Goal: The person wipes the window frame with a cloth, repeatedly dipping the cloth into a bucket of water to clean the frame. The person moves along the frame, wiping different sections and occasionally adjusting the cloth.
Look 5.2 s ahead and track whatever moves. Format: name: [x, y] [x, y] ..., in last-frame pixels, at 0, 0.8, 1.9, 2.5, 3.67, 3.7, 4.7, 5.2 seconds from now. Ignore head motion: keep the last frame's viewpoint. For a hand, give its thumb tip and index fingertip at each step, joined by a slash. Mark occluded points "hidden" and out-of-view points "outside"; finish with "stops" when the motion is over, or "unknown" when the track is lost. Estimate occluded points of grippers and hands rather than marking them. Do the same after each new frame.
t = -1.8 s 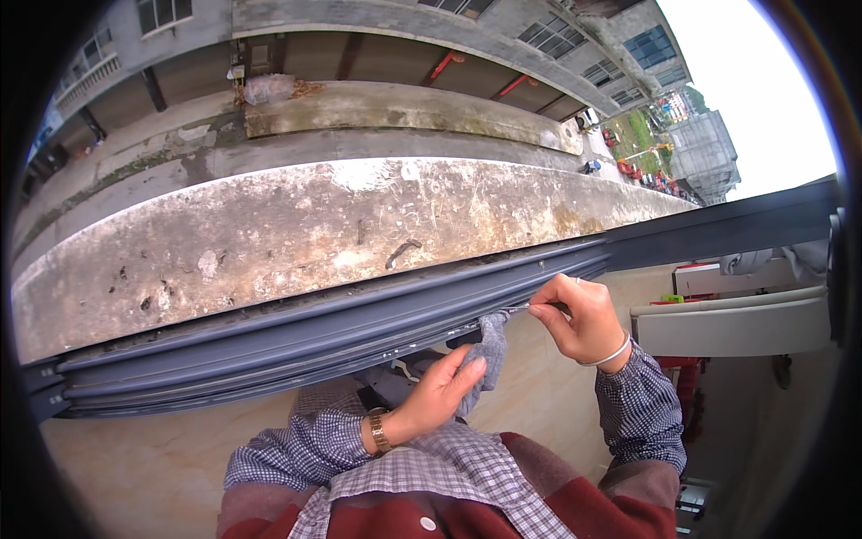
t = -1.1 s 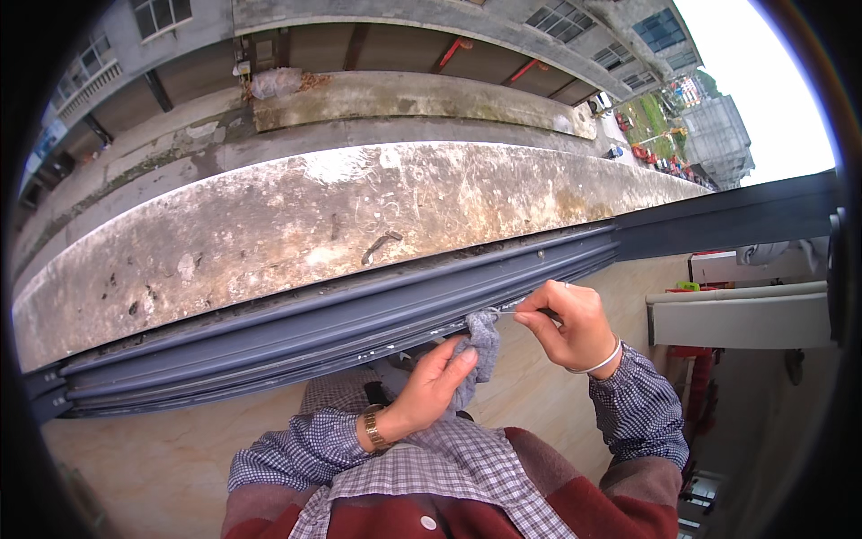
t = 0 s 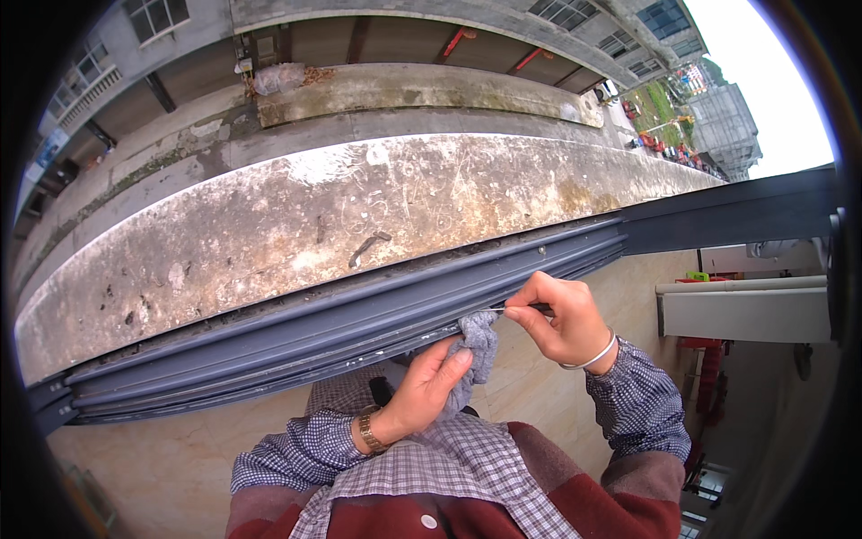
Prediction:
grey-blue cloth: [473, 348] [517, 335] [194, 421] [151, 458] [150, 418] [151, 417] [159, 413] [121, 419]
small black-handled screwdriver: [517, 309] [559, 281] hidden hidden hidden hidden hidden hidden
left hand: [465, 354]/[483, 336] [508, 351]/[519, 345] [189, 434]/[200, 412] [161, 489]/[151, 442] [157, 423]/[148, 411] [159, 422]/[148, 411] [178, 421]/[155, 411] [139, 426]/[117, 413]
right hand: [510, 313]/[519, 308] [566, 281]/[575, 279] [155, 413]/[144, 408] [127, 429]/[111, 425] [159, 404]/[144, 402] [162, 400]/[148, 397] [178, 399]/[162, 394] [128, 404]/[112, 398]

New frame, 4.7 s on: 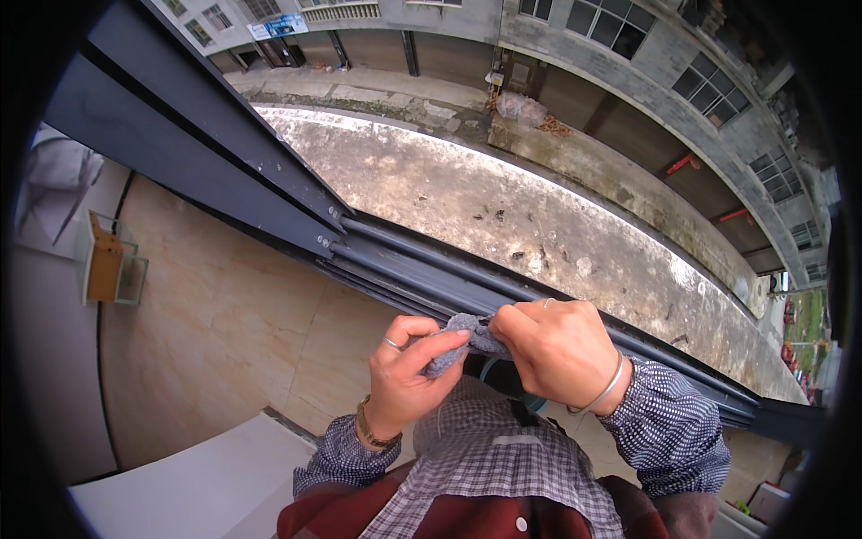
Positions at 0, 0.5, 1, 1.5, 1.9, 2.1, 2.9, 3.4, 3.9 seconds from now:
grey-blue cloth: [465, 340] [400, 310] [410, 308] [344, 293] [404, 311] [364, 303] [363, 300] [411, 330] [360, 311]
left hand: [455, 354]/[462, 335] [388, 324]/[390, 300] [398, 312]/[396, 292] [358, 282]/[350, 265] [399, 324]/[401, 296] [363, 294]/[361, 268] [347, 269]/[338, 257] [387, 299]/[394, 283] [328, 270]/[337, 260]
right hand: [517, 346]/[518, 335] [448, 311]/[443, 294] [452, 316]/[451, 304] [383, 294]/[384, 281] [439, 322]/[440, 312] [393, 295]/[389, 282] [559, 398]/[564, 392] [559, 409]/[563, 403] [560, 408]/[563, 402]

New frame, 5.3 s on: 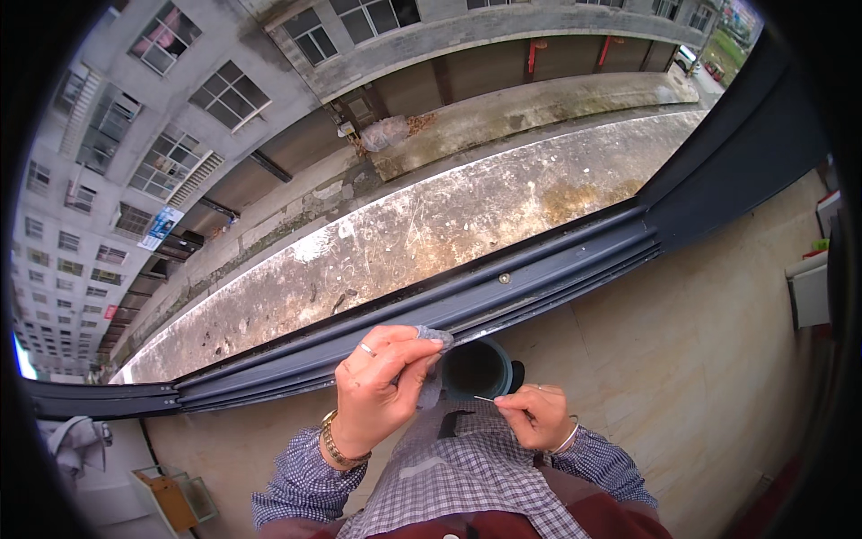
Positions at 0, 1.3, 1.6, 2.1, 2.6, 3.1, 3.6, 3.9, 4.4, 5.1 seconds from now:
grey-blue cloth: [431, 364] [584, 297] [589, 312] [590, 320] [384, 390] [232, 423] [232, 426] [245, 424] [389, 406] [531, 389]
small black-handled screwdriver: [490, 400] [550, 408] [541, 405] [547, 409] [493, 414] [447, 411] [421, 413] [434, 405] [475, 396] [623, 364]
left hand: [431, 353]/[434, 340] [624, 233]/[616, 216] [636, 242]/[629, 220] [618, 245]/[616, 241] [353, 360]/[354, 358] [203, 397]/[203, 396] [191, 401]/[188, 400] [214, 395]/[212, 394] [370, 396]/[365, 372] [504, 427]/[498, 396]
right hand: [501, 407]/[501, 402] [559, 417]/[561, 412] [551, 415]/[553, 410] [554, 418]/[556, 415] [505, 418]/[504, 416] [462, 414]/[459, 414] [438, 416]/[433, 416] [448, 409]/[445, 408] [487, 400]/[482, 392] [597, 369]/[604, 367]

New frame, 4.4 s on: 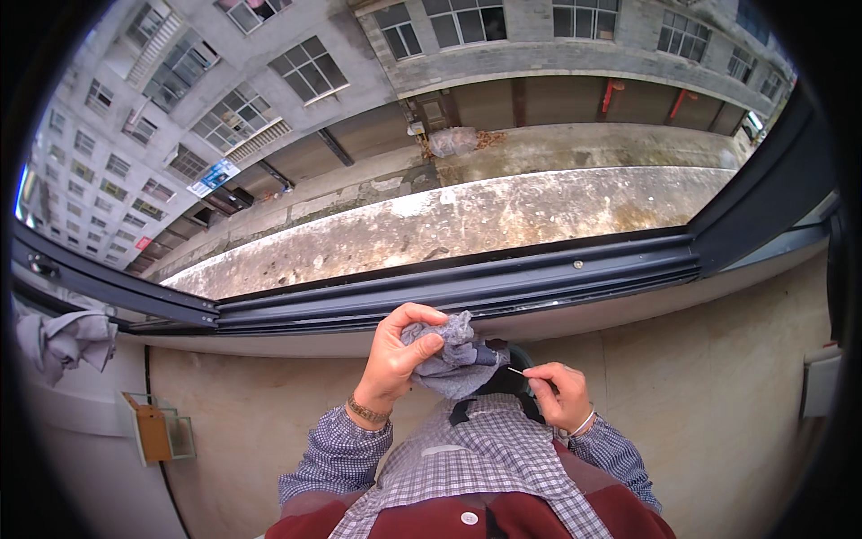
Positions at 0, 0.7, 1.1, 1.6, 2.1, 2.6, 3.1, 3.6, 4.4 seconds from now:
grey-blue cloth: [455, 356] [569, 382] [563, 379] [596, 374] [553, 366] [576, 369] [566, 370] [581, 372] [647, 347]
small black-handled screwdriver: [523, 373] [652, 374] [598, 392] [604, 387] [612, 380] [620, 372] [621, 382] [634, 362] [689, 327]
left hand: [442, 341]/[441, 320] [539, 411]/[536, 385] [557, 396]/[562, 373] [562, 382]/[564, 378] [555, 422]/[574, 412] [564, 393]/[569, 377] [576, 361]/[586, 353] [604, 365]/[613, 351] [667, 338]/[673, 318]
right hand: [532, 380]/[529, 371] [629, 374]/[634, 376] [574, 401]/[589, 383] [622, 393]/[635, 394] [588, 385]/[584, 371] [605, 366]/[612, 369] [601, 376]/[616, 369] [630, 360]/[640, 353] [688, 338]/[693, 329]

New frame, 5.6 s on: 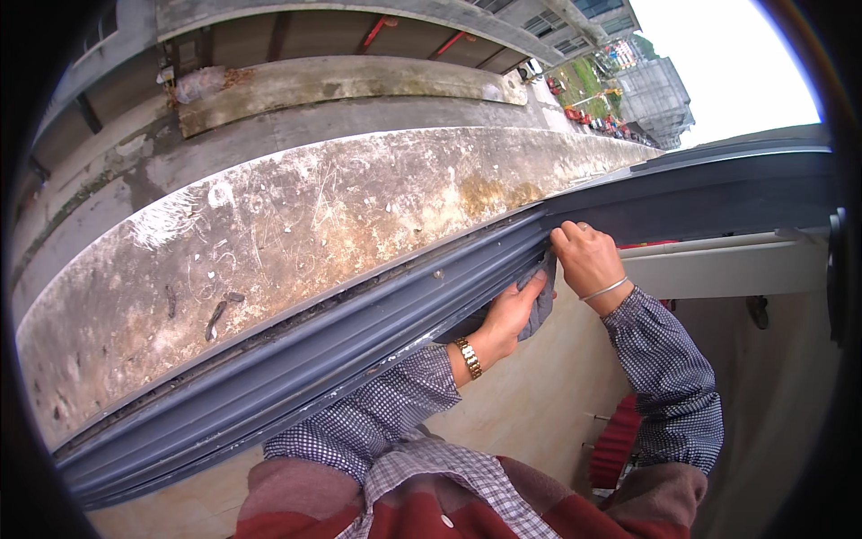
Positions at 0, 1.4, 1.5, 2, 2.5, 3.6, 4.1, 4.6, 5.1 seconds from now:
grey-blue cloth: [537, 303] [553, 295] [550, 295] [552, 295] [555, 297] [540, 276] [486, 317] [500, 321] [466, 341]
small black-handled screwdriver: hidden [572, 256] [578, 254] [569, 252] hidden hidden hidden hidden [483, 303]
left hand: [543, 273]/[550, 276] [552, 274]/[561, 275] [548, 272]/[556, 272] [549, 271]/[557, 272] [552, 266]/[559, 263] [539, 276]/[545, 279] [488, 323]/[498, 328] [508, 344]/[511, 323] [459, 368]/[464, 362]
right hand: [559, 248]/[562, 247] [581, 258]/[590, 261] [586, 257]/[596, 261] [576, 254]/[586, 259] [568, 248]/[568, 249] [563, 250]/[569, 247] [525, 274]/[534, 271] [515, 305]/[517, 299] [491, 301]/[503, 297]

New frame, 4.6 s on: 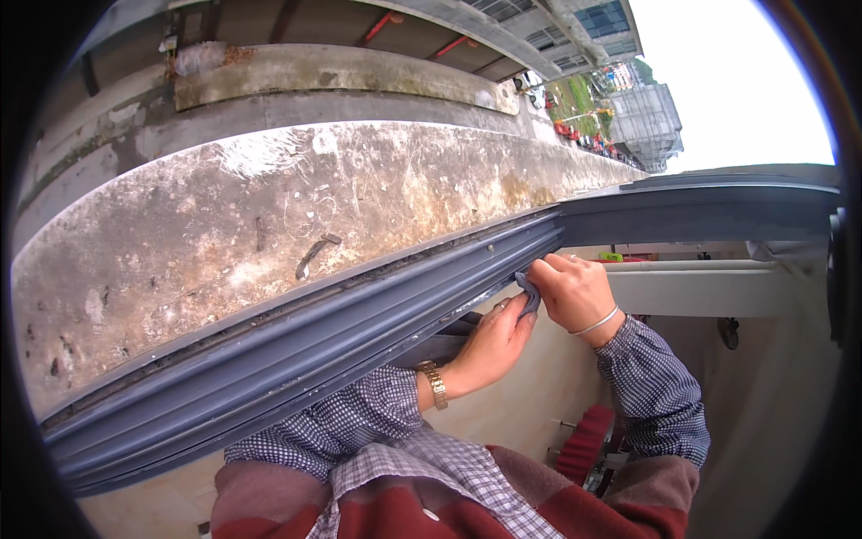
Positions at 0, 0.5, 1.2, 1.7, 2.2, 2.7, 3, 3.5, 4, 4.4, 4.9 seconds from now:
grey-blue cloth: [523, 296] [496, 311] [449, 347] [265, 445] [170, 489] [351, 418] [423, 378] [492, 355] [527, 304] [523, 304] [536, 300]
small black-handled screwdriver: hidden [515, 278] [473, 310] [442, 345] [414, 375] [389, 400] [477, 370] [532, 334] [570, 268] [559, 285] [572, 269]
left hand: [530, 315]/[530, 300] [491, 333]/[491, 331] [446, 382]/[441, 378] [273, 470]/[278, 447] [224, 489]/[200, 472] [338, 431]/[332, 404] [403, 413]/[405, 404] [495, 358]/[508, 325] [531, 294]/[535, 280] [522, 297]/[531, 288] [548, 285]/[547, 269]
right hand: [537, 284]/[541, 278] [522, 276]/[532, 274] [465, 316]/[483, 309] [282, 435]/[282, 429] [246, 490]/[227, 486] [372, 420]/[364, 395] [455, 368]/[461, 355] [519, 331]/[529, 322] [576, 277]/[578, 272] [559, 287]/[561, 286] [571, 269]/[574, 267]

